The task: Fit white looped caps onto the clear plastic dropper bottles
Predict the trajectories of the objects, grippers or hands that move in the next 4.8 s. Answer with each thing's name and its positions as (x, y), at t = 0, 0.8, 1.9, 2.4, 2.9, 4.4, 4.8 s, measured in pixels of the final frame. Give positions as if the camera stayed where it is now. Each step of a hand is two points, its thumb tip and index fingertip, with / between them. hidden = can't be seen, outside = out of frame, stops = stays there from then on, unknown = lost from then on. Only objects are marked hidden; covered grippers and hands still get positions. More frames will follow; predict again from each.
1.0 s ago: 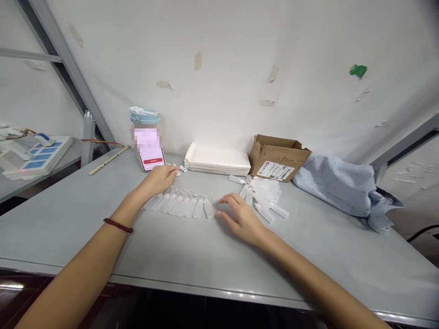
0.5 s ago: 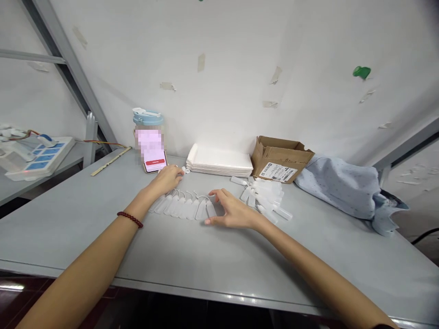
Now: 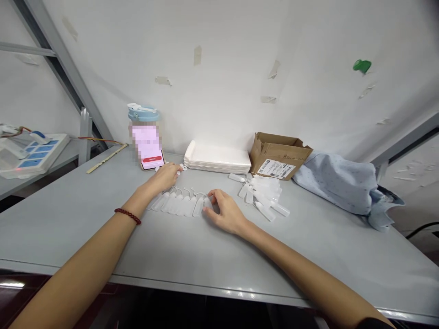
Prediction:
clear plastic dropper bottle: (208, 205) (210, 199) (236, 204) (234, 204) (233, 205) (232, 212) (225, 212)
white looped cap: hidden (177, 172) (225, 199) (224, 197) (221, 194) (226, 206) (221, 210)
left hand: (177, 173)/(182, 172) (180, 172)/(182, 172) (230, 201)/(232, 203) (229, 197)/(228, 203) (226, 197)/(226, 200) (227, 205)/(227, 209) (227, 207)/(217, 220)
right hand: (206, 208)/(207, 198) (212, 202)/(209, 197) (232, 193)/(233, 200) (233, 196)/(231, 202) (234, 197)/(231, 210) (226, 198)/(229, 219) (225, 203)/(225, 221)

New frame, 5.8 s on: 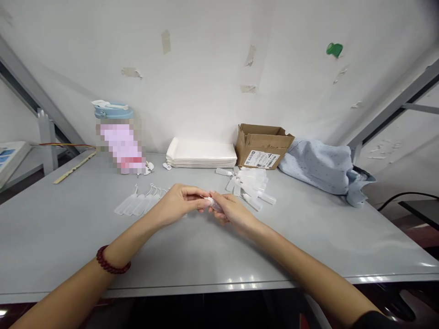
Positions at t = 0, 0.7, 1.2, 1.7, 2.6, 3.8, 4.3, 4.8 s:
clear plastic dropper bottle: (216, 206) (216, 209) (211, 198) (211, 200) (211, 202) (215, 200) (253, 171) hidden
white looped cap: (209, 201) (209, 205) (206, 196) (205, 196) (207, 200) (200, 188) hidden hidden
left hand: (211, 201)/(213, 202) (213, 206)/(212, 207) (206, 189)/(197, 205) (207, 198)/(209, 201) (208, 199)/(208, 207) (204, 189)/(202, 191) (141, 170)/(147, 171) (149, 175)/(155, 176)
right hand: (209, 189)/(212, 212) (209, 191)/(213, 213) (216, 192)/(211, 200) (211, 191)/(210, 196) (210, 194)/(211, 196) (211, 190)/(221, 205) (248, 169)/(253, 169) (175, 225)/(185, 194)

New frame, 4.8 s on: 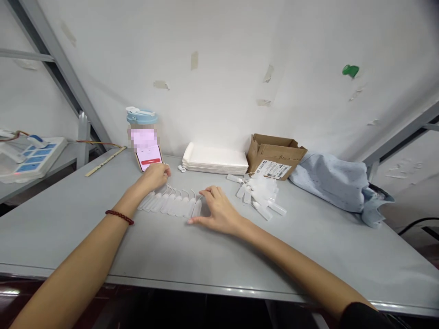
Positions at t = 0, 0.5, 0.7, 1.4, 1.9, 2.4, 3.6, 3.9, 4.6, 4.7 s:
clear plastic dropper bottle: (197, 209) (220, 199) (228, 196) (233, 198) (232, 202) (232, 206) (230, 212) stops
white looped cap: (167, 173) (208, 181) (214, 187) (221, 193) (222, 193) (226, 201) (224, 204) stops
left hand: (166, 175)/(171, 176) (211, 184)/(209, 177) (218, 188)/(217, 183) (221, 193)/(223, 188) (223, 194)/(224, 191) (227, 201)/(225, 199) (225, 207)/(227, 207) (227, 205)/(224, 211) (226, 204)/(228, 198) (226, 206)/(228, 197)
right hand: (189, 224)/(198, 196) (215, 211)/(214, 189) (223, 207)/(225, 183) (235, 207)/(226, 194) (230, 194)/(228, 207) (231, 196)/(231, 213) (229, 203)/(226, 215) (227, 203)/(228, 217) (228, 201)/(232, 213) (227, 201)/(231, 213)

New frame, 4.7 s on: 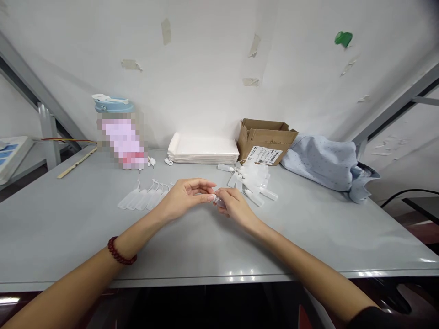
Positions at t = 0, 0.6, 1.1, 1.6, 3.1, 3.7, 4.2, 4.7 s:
clear plastic dropper bottle: (221, 202) (219, 199) (219, 201) (219, 199) (209, 191) (215, 188) (216, 191) (239, 166)
white looped cap: (215, 197) (214, 197) (214, 198) (214, 197) (204, 190) (208, 186) (208, 189) (233, 160)
left hand: (215, 198)/(217, 188) (215, 193)/(213, 197) (215, 200)/(214, 195) (216, 200)/(216, 198) (209, 186)/(204, 199) (209, 189)/(210, 191) (208, 192)/(212, 192) (159, 168)/(162, 164)
right hand: (216, 192)/(221, 204) (217, 192)/(225, 202) (217, 192)/(225, 202) (217, 191)/(224, 202) (215, 188)/(213, 196) (217, 183)/(216, 194) (216, 185)/(221, 198) (240, 167)/(236, 165)

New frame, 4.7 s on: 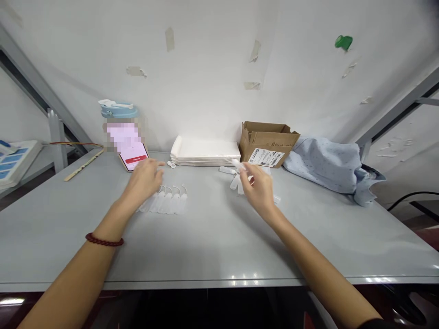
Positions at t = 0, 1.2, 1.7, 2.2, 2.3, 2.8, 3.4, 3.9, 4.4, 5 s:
clear plastic dropper bottle: (182, 204) (182, 204) (208, 199) (218, 191) (218, 192) (218, 198) (214, 196) (214, 194) (221, 195) (224, 198)
white looped cap: hidden (154, 164) (155, 164) (204, 188) (205, 185) (202, 190) (201, 194) (205, 192) (197, 187) (187, 180)
left hand: (162, 170)/(165, 166) (144, 177)/(155, 167) (158, 173)/(163, 173) (206, 190)/(207, 187) (203, 185)/(206, 182) (210, 193)/(210, 193) (208, 193)/(207, 195) (206, 189)/(209, 198) (201, 188)/(202, 186) (194, 167)/(193, 180)
right hand: (241, 169)/(237, 167) (167, 225)/(178, 198) (205, 211)/(199, 191) (209, 197)/(211, 184) (209, 196)/(210, 184) (210, 191)/(208, 192) (206, 203)/(202, 186) (208, 198)/(210, 191) (213, 188)/(217, 195) (221, 190)/(221, 197)

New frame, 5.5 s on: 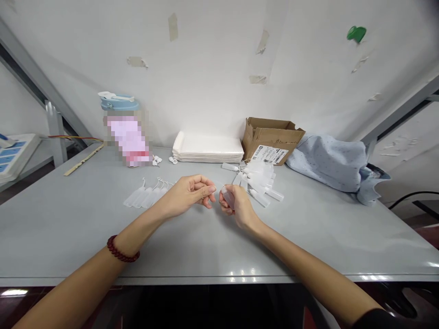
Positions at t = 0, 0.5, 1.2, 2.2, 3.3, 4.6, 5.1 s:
clear plastic dropper bottle: (227, 197) (223, 203) (222, 205) (223, 205) (226, 203) (216, 184) (218, 188)
white looped cap: (210, 191) (217, 196) (215, 199) (216, 197) (218, 197) (208, 184) (211, 186)
left hand: (217, 187)/(215, 191) (221, 190)/(217, 198) (218, 201)/(221, 199) (217, 197)/(217, 190) (219, 197)/(214, 190) (211, 182)/(212, 186) (215, 187)/(216, 190)
right hand: (226, 188)/(225, 202) (220, 193)/(219, 206) (219, 182)/(217, 207) (218, 196)/(220, 210) (223, 176)/(219, 208) (221, 183)/(217, 181) (222, 181)/(228, 192)

